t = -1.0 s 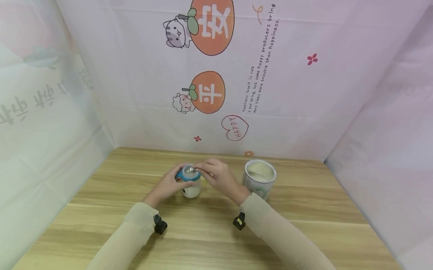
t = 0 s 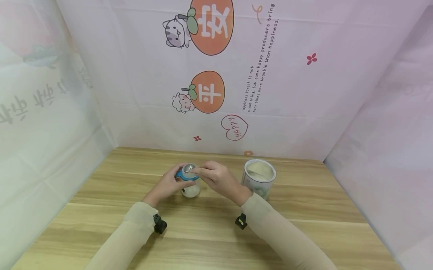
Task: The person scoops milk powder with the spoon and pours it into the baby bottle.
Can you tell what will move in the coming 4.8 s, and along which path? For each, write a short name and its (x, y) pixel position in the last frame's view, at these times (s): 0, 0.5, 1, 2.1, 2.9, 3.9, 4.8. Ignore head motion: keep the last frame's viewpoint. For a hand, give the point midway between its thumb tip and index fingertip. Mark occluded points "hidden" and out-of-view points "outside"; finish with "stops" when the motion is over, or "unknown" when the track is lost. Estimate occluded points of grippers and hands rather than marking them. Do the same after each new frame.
metal measuring spoon: (194, 170) (194, 169) (195, 167) (202, 161) (205, 161) (220, 156) (252, 154)
right hand: (199, 173) (199, 174) (202, 168) (215, 152) (218, 151) (235, 146) (266, 145)

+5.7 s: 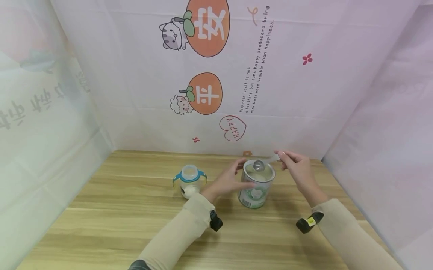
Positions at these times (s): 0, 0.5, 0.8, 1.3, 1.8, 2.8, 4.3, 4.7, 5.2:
metal measuring spoon: (267, 161) (266, 164) (263, 166) (259, 168) (255, 171) (255, 175) (262, 166) stops
right hand: (281, 152) (279, 154) (272, 158) (263, 162) (257, 166) (255, 172) (274, 156) stops

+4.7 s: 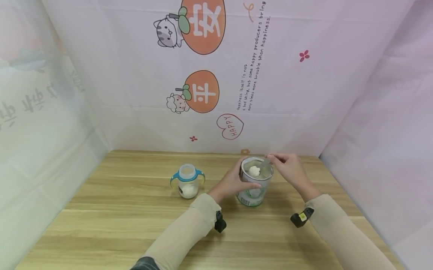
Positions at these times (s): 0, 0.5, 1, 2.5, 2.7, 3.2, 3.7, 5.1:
metal measuring spoon: (261, 167) (261, 167) (263, 165) (263, 161) (262, 160) (255, 158) (244, 156) (202, 157)
left hand: (260, 170) (260, 170) (260, 171) (257, 168) (255, 167) (249, 164) (236, 160) (196, 169)
right hand: (272, 155) (272, 157) (275, 154) (278, 152) (276, 151) (268, 147) (256, 145) (217, 147)

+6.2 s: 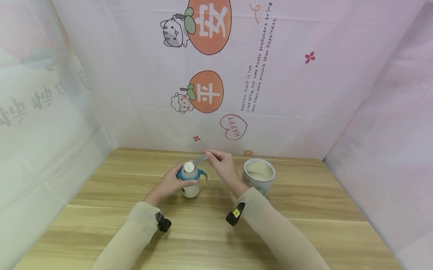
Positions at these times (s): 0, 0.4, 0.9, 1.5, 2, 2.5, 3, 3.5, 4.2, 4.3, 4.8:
metal measuring spoon: (197, 161) (196, 164) (194, 168) (192, 169) (191, 169) (193, 169) (195, 166) (197, 164) (202, 162) (203, 162) (208, 160)
right hand: (209, 153) (206, 156) (201, 165) (198, 172) (198, 173) (199, 172) (201, 165) (204, 159) (211, 155) (212, 155) (219, 152)

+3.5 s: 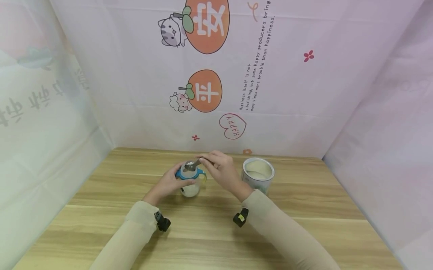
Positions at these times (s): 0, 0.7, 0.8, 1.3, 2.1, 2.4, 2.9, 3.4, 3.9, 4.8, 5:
metal measuring spoon: (196, 164) (200, 162) (201, 161) (207, 160) (220, 156) (230, 155) (246, 154) (258, 156) (263, 160) (263, 167) (262, 168)
left hand: (197, 171) (197, 171) (197, 171) (197, 171) (199, 163) (204, 160) (215, 159) (234, 162) (250, 168) (262, 171) (264, 172)
right hand: (203, 159) (209, 155) (211, 154) (218, 152) (231, 150) (242, 148) (259, 147) (270, 150) (276, 154) (272, 161) (270, 162)

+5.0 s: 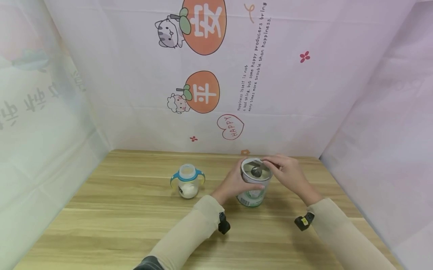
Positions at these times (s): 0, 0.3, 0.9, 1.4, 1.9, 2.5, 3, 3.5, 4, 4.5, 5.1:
right hand: (268, 162) (266, 165) (261, 170) (258, 175) (257, 173) (261, 163) (268, 158) (272, 156) (275, 155) stops

